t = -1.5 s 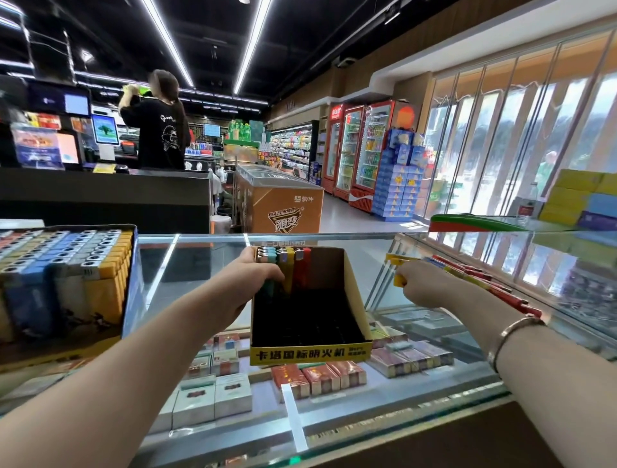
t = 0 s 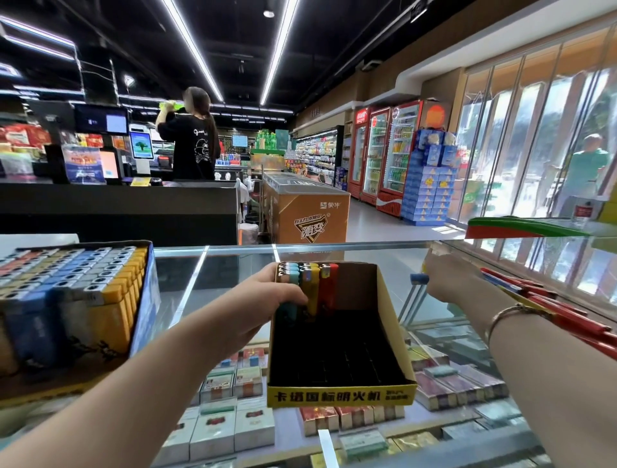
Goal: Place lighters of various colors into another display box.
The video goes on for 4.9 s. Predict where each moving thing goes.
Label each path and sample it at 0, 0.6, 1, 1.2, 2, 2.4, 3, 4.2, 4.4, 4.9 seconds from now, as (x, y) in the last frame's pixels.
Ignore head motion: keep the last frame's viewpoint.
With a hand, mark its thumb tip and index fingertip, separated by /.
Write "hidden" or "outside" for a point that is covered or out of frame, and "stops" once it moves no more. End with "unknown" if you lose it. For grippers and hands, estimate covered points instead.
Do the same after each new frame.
yellow and black cardboard display box: (337, 338) (336, 337) (335, 337) (325, 334) (301, 338) stops
yellow lighter: hidden hidden hidden hidden (317, 270) (310, 232) (282, 289) hidden hidden (276, 300)
yellow lighter: hidden hidden hidden hidden (331, 276) (346, 257) (355, 273) (338, 256) (336, 268) (307, 281)
blue lighter: (419, 279) (417, 262) (407, 232) (402, 215) (333, 227) (354, 214) (353, 227) (353, 225) (348, 230) (379, 224)
left hand: (304, 302)/(310, 278) (305, 301)/(309, 274) (302, 303)/(312, 258) (296, 301)/(309, 261) (313, 257)/(315, 228) (299, 241)/(307, 227) (293, 261)/(303, 250) (342, 267)/(354, 249) (336, 279)/(363, 261) (333, 248)/(313, 249)
right hand: (435, 278)/(431, 267) (430, 271)/(430, 268) (409, 261)/(411, 253) (394, 227)/(399, 219) (306, 225)/(309, 222) (326, 205)/(331, 202) (333, 230)/(330, 226) (329, 210)/(326, 221) (322, 216)/(321, 227) (362, 210)/(358, 215)

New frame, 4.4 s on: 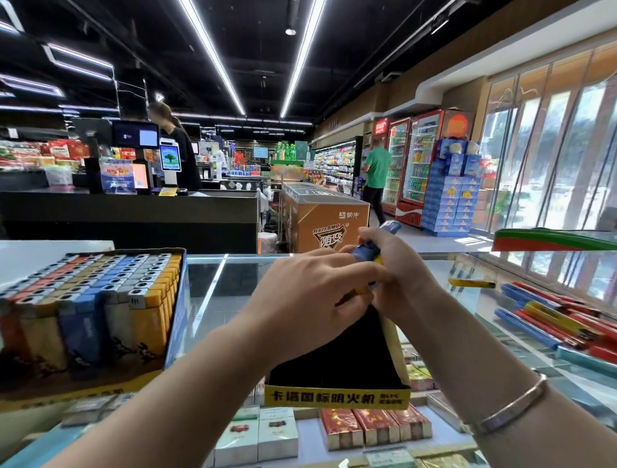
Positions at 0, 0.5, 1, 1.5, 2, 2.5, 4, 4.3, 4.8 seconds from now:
yellow and black cardboard display box: (339, 355) (339, 355) (336, 344) (336, 344) (330, 342) (329, 342) (310, 356) stops
yellow lighter: (366, 280) (341, 293) (306, 306) (310, 308) (307, 306) (336, 327) stops
blue lighter: (376, 241) (407, 236) (383, 236) (380, 236) (380, 236) (375, 223) (333, 285) (332, 296) (332, 301)
left hand: (368, 291)/(395, 273) (368, 260)/(344, 260) (327, 283)/(321, 265) (328, 280)/(322, 270) (324, 289)/(316, 284) (339, 269)/(338, 257) (337, 284)/(337, 265) (333, 283)/(334, 277) (330, 281)/(339, 279)
right hand: (349, 227)/(349, 238) (390, 221)/(387, 226) (367, 225)/(356, 238) (364, 225)/(355, 237) (362, 224)/(355, 237) (364, 201)/(357, 219) (325, 266)/(314, 282) (326, 265)/(314, 279) (325, 265)/(313, 277)

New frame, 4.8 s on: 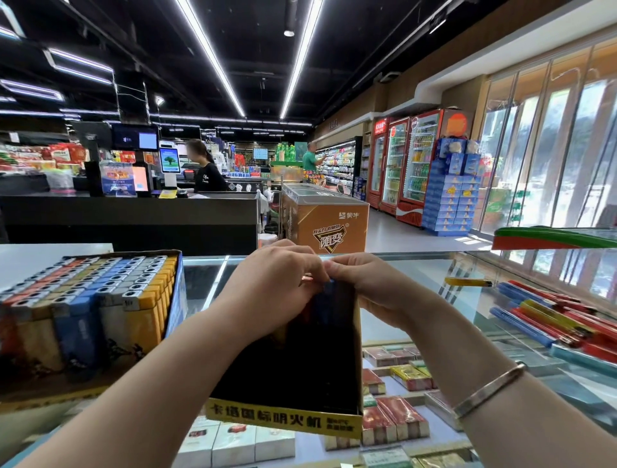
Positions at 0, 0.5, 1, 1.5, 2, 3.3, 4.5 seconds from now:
yellow and black cardboard display box: (299, 355) (305, 358) (329, 355) (364, 356) (360, 356) (346, 350) (328, 352)
blue lighter: (323, 301) (370, 307) stops
blue lighter: hidden hidden hidden hidden hidden (422, 280) (321, 230)
yellow lighter: hidden hidden hidden hidden hidden (427, 298) (374, 250)
red lighter: hidden hidden hidden hidden hidden (423, 233) (390, 242)
left hand: (324, 281)/(333, 279) (321, 292)/(320, 270) (340, 298)/(322, 255) (362, 304)/(321, 248) (358, 300)/(321, 248) (340, 306)/(329, 271) (308, 211)/(307, 209)
right hand: (320, 265)/(308, 278) (353, 243)/(351, 260) (465, 283)/(458, 291) (565, 347)/(561, 346) (548, 307)/(540, 315) (395, 256)/(401, 248) (364, 194)/(368, 210)

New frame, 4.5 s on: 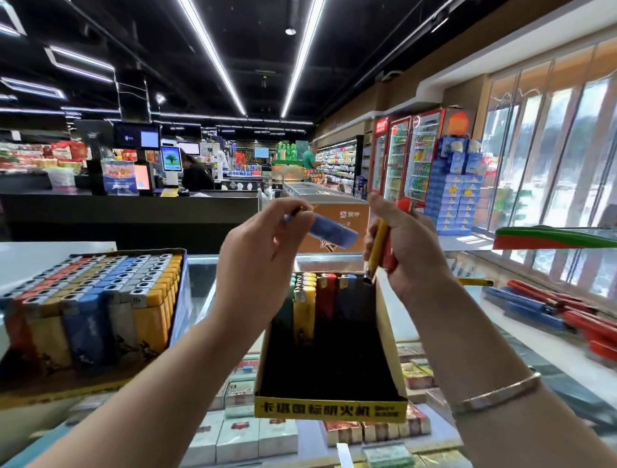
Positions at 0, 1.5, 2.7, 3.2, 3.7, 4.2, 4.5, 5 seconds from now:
blue lighter: (326, 230) (345, 296) stops
yellow lighter: (377, 249) (379, 261) (363, 240) (325, 240) (303, 318) stops
red lighter: (393, 241) (393, 256) (383, 244) (376, 243) (361, 265) (359, 266) (366, 239) (339, 232)
teal lighter: hidden (407, 226) (410, 214) (395, 210) (363, 234) (363, 234) (378, 253) (367, 223)
left hand: (313, 211)/(311, 208) (346, 283)/(356, 265) (362, 275)/(356, 229) (320, 214)/(321, 210) (322, 295)/(326, 288) (313, 300)/(313, 296) (339, 279)/(328, 280) (346, 263)/(336, 233)
right hand: (367, 194)/(371, 210) (371, 222)/(373, 230) (372, 197)/(367, 207) (357, 205)/(355, 214) (333, 237)/(339, 243) (332, 234)/(337, 244) (353, 200)/(356, 221) (331, 209)/(332, 226)

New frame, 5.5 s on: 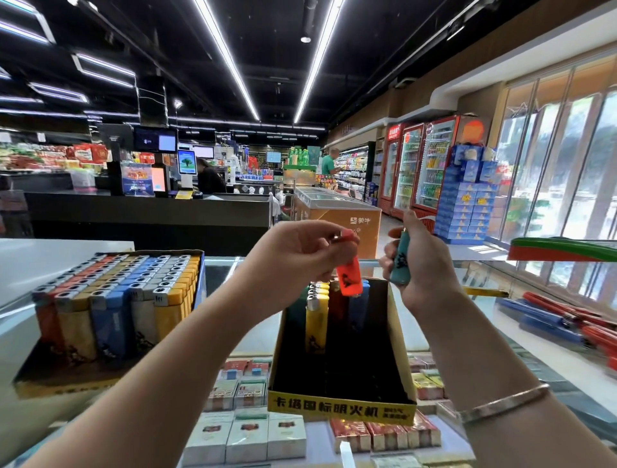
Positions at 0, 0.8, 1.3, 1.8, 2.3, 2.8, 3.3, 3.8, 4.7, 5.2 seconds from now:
yellow and black cardboard display box: (341, 355) (341, 355) (341, 355) (341, 355) (341, 355) (341, 354) (341, 354) (333, 351) (387, 346) (412, 351)
red lighter: (348, 265) (346, 310) (340, 308) stops
teal lighter: (402, 258) (392, 265) (397, 254) (334, 244) (308, 253) (294, 291) (293, 310) (290, 307) (364, 323) (364, 323)
left hand: (355, 252)/(364, 244) (358, 285)/(360, 281) (354, 284)/(358, 276) (347, 254)/(339, 231) (320, 254)/(313, 223) (306, 281)/(305, 264) (306, 301)/(311, 287) (298, 292)/(305, 280) (350, 329)/(341, 284) (369, 333)/(364, 284)
right hand: (405, 208)/(392, 230) (389, 219)/(374, 242) (404, 212)/(384, 230) (348, 226)/(342, 227) (344, 240)/(349, 250) (328, 265)/(340, 279) (328, 264)/(339, 278) (329, 265)/(339, 278) (454, 260)/(451, 269) outside

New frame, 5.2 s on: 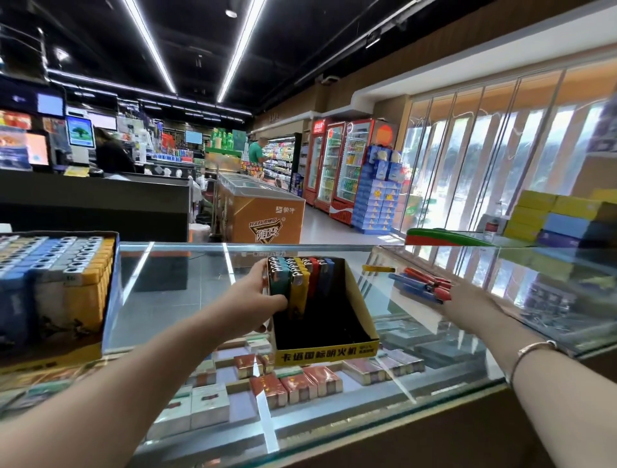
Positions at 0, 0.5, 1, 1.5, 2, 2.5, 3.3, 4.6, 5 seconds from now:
yellow and black cardboard display box: (318, 314) (317, 314) (318, 314) (300, 323) (285, 328) stops
red lighter: hidden (444, 285) (445, 303) (375, 257) (320, 224) (310, 233) (287, 277) (285, 284) (281, 292)
red lighter: hidden hidden hidden (380, 259) (330, 223) (324, 231) (334, 227) (315, 232) (307, 236)
red lighter: hidden hidden hidden (384, 262) (340, 217) (335, 221) (343, 226) (332, 223) (334, 221)
left hand: (285, 302)/(282, 263) (285, 301)/(277, 262) (285, 301)/(276, 261) (254, 307)/(272, 257) (244, 296)/(260, 263) (320, 274)/(306, 240) (291, 254)/(303, 239) (298, 272)/(298, 256) (301, 259)/(299, 251)
right hand: (453, 303)/(454, 311) (451, 289)/(457, 290) (456, 323)/(446, 313) (362, 271)/(367, 256) (309, 209)/(315, 202) (308, 208)/(299, 219) (319, 215)/(315, 224) (300, 217)/(301, 214) (303, 214)/(314, 217)

